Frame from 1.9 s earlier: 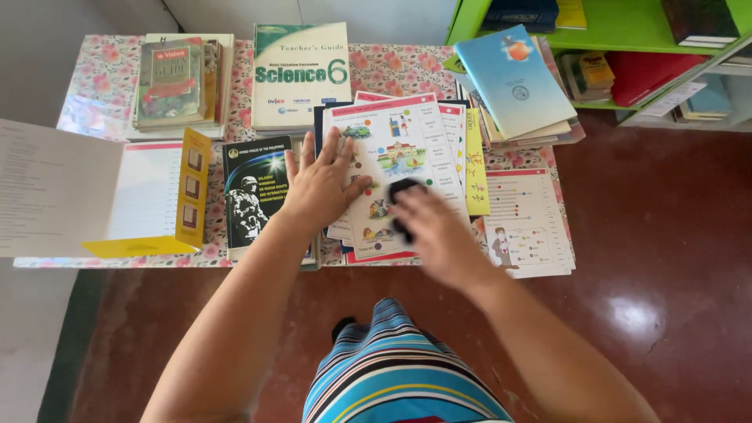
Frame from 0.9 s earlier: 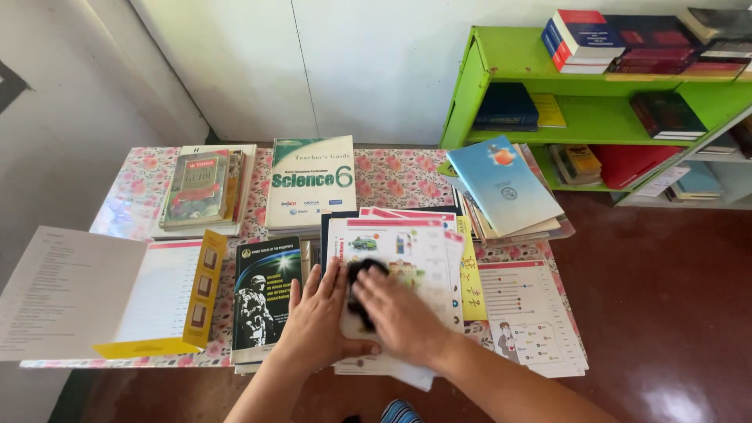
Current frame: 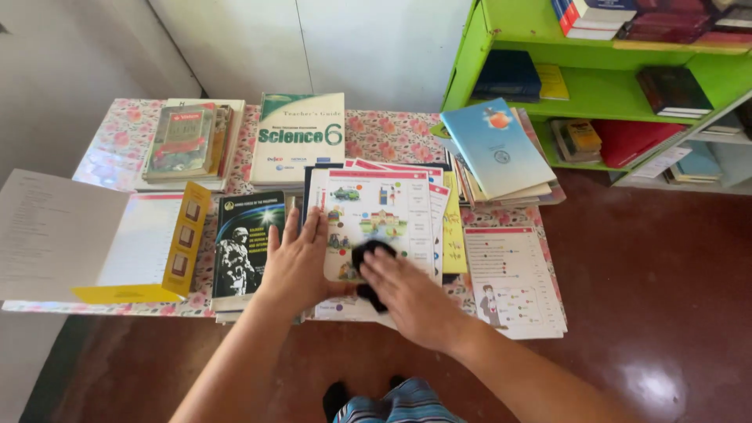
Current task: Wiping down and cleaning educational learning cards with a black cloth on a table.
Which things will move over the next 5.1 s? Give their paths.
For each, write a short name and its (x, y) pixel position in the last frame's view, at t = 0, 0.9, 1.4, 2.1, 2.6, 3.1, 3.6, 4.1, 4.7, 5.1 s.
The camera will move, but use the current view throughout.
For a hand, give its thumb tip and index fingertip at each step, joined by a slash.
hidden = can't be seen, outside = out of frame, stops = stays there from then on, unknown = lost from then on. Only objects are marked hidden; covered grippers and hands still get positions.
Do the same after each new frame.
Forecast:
black cloth: (372, 268) (437, 299) (491, 291) (560, 297) (540, 283) (587, 267) (496, 258) (388, 238) (464, 184) (445, 204)
learning card with many small pictures: (377, 243) (375, 235) (456, 215) (512, 267) (500, 259) (505, 272) stops
learning card with cat pictures: (438, 223) (438, 223) (438, 223) (438, 223) (438, 223) (438, 223) (346, 186) (333, 190) (415, 140) (385, 176)
learning card with bicycle picture: hidden hidden hidden (440, 237) (440, 237) (440, 237) (360, 219) hidden hidden hidden
left hand: (357, 295)/(319, 212) (347, 285)/(322, 252) (417, 287)/(419, 253) (499, 302)/(469, 278) (481, 293)/(457, 267) (502, 296)/(506, 275) (309, 181)/(309, 157) (308, 175)/(300, 168) (344, 169)/(340, 152) (345, 207)/(319, 169)
right hand: (390, 282)/(369, 254) (422, 284)/(443, 269) (483, 257)/(479, 236) (552, 279)/(555, 263) (533, 269)/(536, 252) (604, 240)/(582, 244) (495, 223)/(488, 223) (369, 226)/(388, 207) (454, 157)/(458, 138) (433, 189)/(446, 156)

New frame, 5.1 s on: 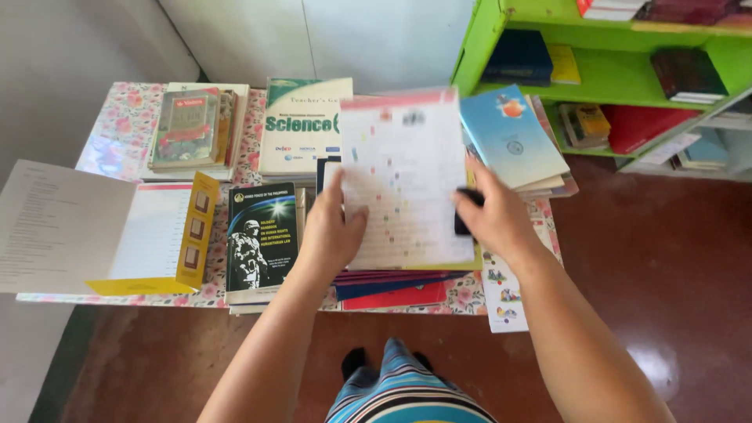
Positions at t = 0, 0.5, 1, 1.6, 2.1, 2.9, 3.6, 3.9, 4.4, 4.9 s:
black cloth: (468, 210) (406, 220) (315, 157) (384, 193) (397, 183) (404, 160) (368, 169) (357, 202) (386, 179) (314, 245)
learning card with cat pictures: (407, 180) (390, 199) (390, 212) (390, 212) (384, 223) (385, 232) (377, 225) stops
left hand: (363, 211)/(337, 170) (380, 225)/(377, 200) (375, 233)/(375, 211) (362, 198)/(365, 184) (358, 195)/(355, 188) (378, 242)/(355, 179) (387, 184)/(389, 152) (375, 221)/(368, 192) (391, 170)/(381, 126) (347, 144)/(340, 124)
right hand: (456, 194)/(471, 159) (403, 253)/(395, 218) (326, 159)/(319, 141) (382, 208)/(387, 175) (394, 206)/(396, 182) (405, 177)/(401, 151) (408, 200)/(400, 170) (410, 201)/(402, 171) (414, 196)/(401, 170) (323, 259)/(321, 246)

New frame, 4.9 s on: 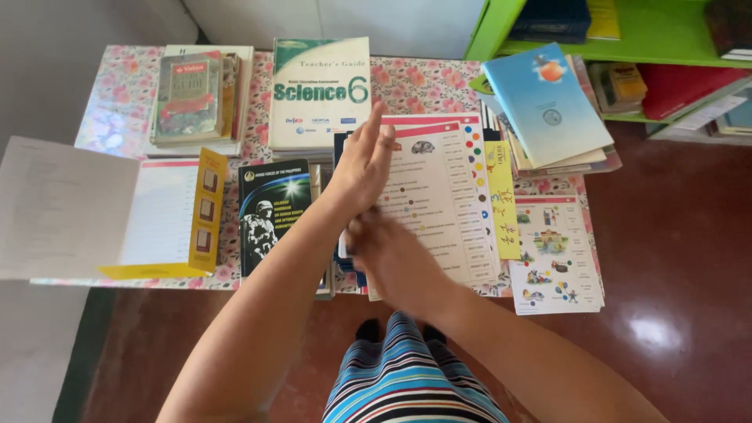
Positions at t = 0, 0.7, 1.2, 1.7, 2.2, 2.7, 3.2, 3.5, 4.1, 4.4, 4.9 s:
black cloth: (355, 240) (369, 255) (442, 237) (339, 149) (378, 205) (456, 182) (480, 212) (578, 183) (439, 243) (461, 140) (444, 134)
learning card with cat pictures: (425, 208) (425, 208) (425, 208) (425, 208) (425, 208) (425, 212) (460, 171) (494, 178) (427, 211) stops
left hand: (391, 130)/(378, 105) (415, 204)/(410, 165) (400, 261)/(348, 174) (393, 267)/(342, 183) (395, 264)/(346, 183) (395, 277)/(356, 245) (482, 286)/(474, 248) (581, 352)/(572, 278) (427, 260)/(414, 207) (430, 265)/(409, 212) (426, 264)/(404, 211)
right hand: (365, 255)/(361, 240) (402, 293)/(372, 276) (460, 272)/(441, 246) (353, 172)/(340, 151) (408, 225)/(387, 202) (461, 212)/(451, 187) (487, 177)/(461, 191) (549, 194)/(541, 169) (459, 257)/(450, 221) (462, 162)/(464, 134) (453, 154)/(444, 133)

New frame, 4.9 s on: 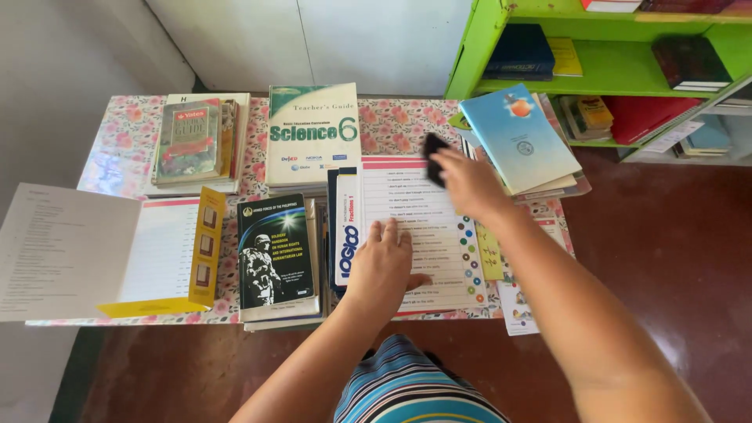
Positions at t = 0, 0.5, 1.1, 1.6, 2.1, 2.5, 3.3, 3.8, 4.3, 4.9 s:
black cloth: (436, 157) (429, 189) (403, 244) (369, 298) (539, 271) (506, 321) (493, 331) (597, 344) (688, 345) (584, 313)
learning card with cat pictures: (421, 236) (421, 236) (421, 236) (421, 236) (421, 236) (430, 237) (428, 242) (546, 217) (621, 241) (524, 260)
left hand: (426, 281)/(402, 230) (388, 188)/(383, 174) (404, 206)/(390, 188) (408, 215)/(394, 190) (397, 219)/(388, 188) (379, 252)/(384, 221) (371, 253)/(376, 228) (447, 265)/(447, 231) (580, 288)/(571, 250) (489, 294)/(481, 270)
right hand: (446, 175)/(436, 157) (423, 210)/(427, 190) (425, 282)/(401, 260) (377, 309)/(354, 295) (548, 254)/(540, 257) (495, 289)/(494, 301) (488, 299)/(484, 303) (612, 306)/(606, 280) (687, 307)/(670, 296) (582, 302)/(578, 278)

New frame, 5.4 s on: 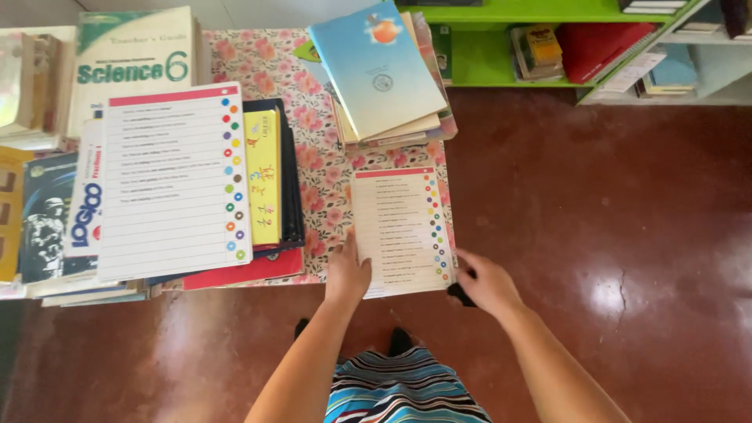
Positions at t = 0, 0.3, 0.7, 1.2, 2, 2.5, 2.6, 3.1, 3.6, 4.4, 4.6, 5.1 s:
black cloth: (462, 290) (535, 252) (356, 174) (216, 129) (232, 112) (101, 221) (177, 210) (154, 230) (154, 102) (226, 181) (315, 208) (359, 254)
learning card with bicycle picture: (174, 182) (174, 182) (174, 182) (174, 182) (174, 182) (174, 182) (174, 182) (174, 182) (174, 182) (174, 182) (174, 182) (185, 195)
left hand: (366, 261)/(349, 229) (405, 283)/(394, 235) (160, 194)/(169, 171) (159, 219)/(165, 196) (121, 166)/(138, 151) (145, 150)/(153, 130) (165, 170)/(161, 147) (163, 189)/(156, 154) (142, 243)/(121, 150) (137, 243)/(117, 146) (155, 243)/(140, 145) (235, 272)/(239, 242)
right hand: (458, 269)/(458, 249) (548, 224)/(530, 221) (390, 116)/(361, 128) (226, 155)/(225, 128) (232, 114)/(243, 95) (117, 262)/(105, 237) (193, 248)/(179, 225) (172, 265)/(154, 242) (154, 145)/(147, 119) (230, 217)/(224, 187) (322, 201)/(326, 181) (379, 219)/(368, 229)

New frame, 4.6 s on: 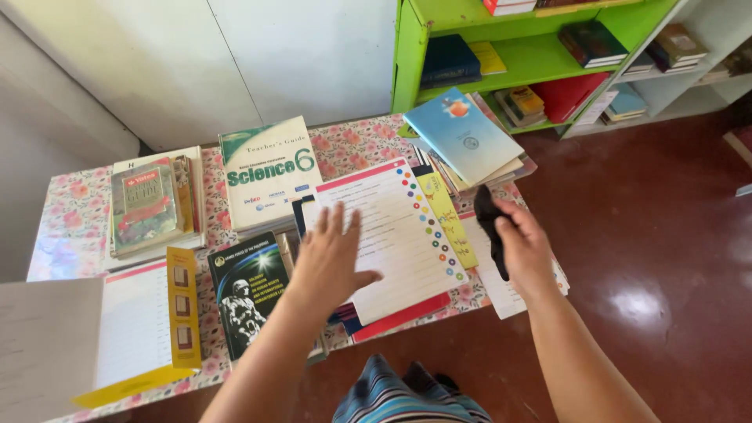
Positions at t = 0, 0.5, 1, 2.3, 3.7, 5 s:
black cloth: (491, 227) (530, 257) (502, 264) (376, 184) (354, 200) (376, 231)
learning card with bicycle picture: (389, 241) (384, 238) (374, 196) (403, 276) (397, 262) (390, 249)
left hand: (378, 285)/(348, 208) (453, 292)/(449, 267) (417, 249)/(414, 212) (382, 287)/(373, 262) (340, 214)/(330, 196) (367, 249)/(350, 216)
right hand: (498, 220)/(495, 203) (542, 224)/(531, 234) (485, 234)/(478, 237) (395, 210)/(376, 191) (356, 218)/(344, 210) (403, 241)/(379, 230)

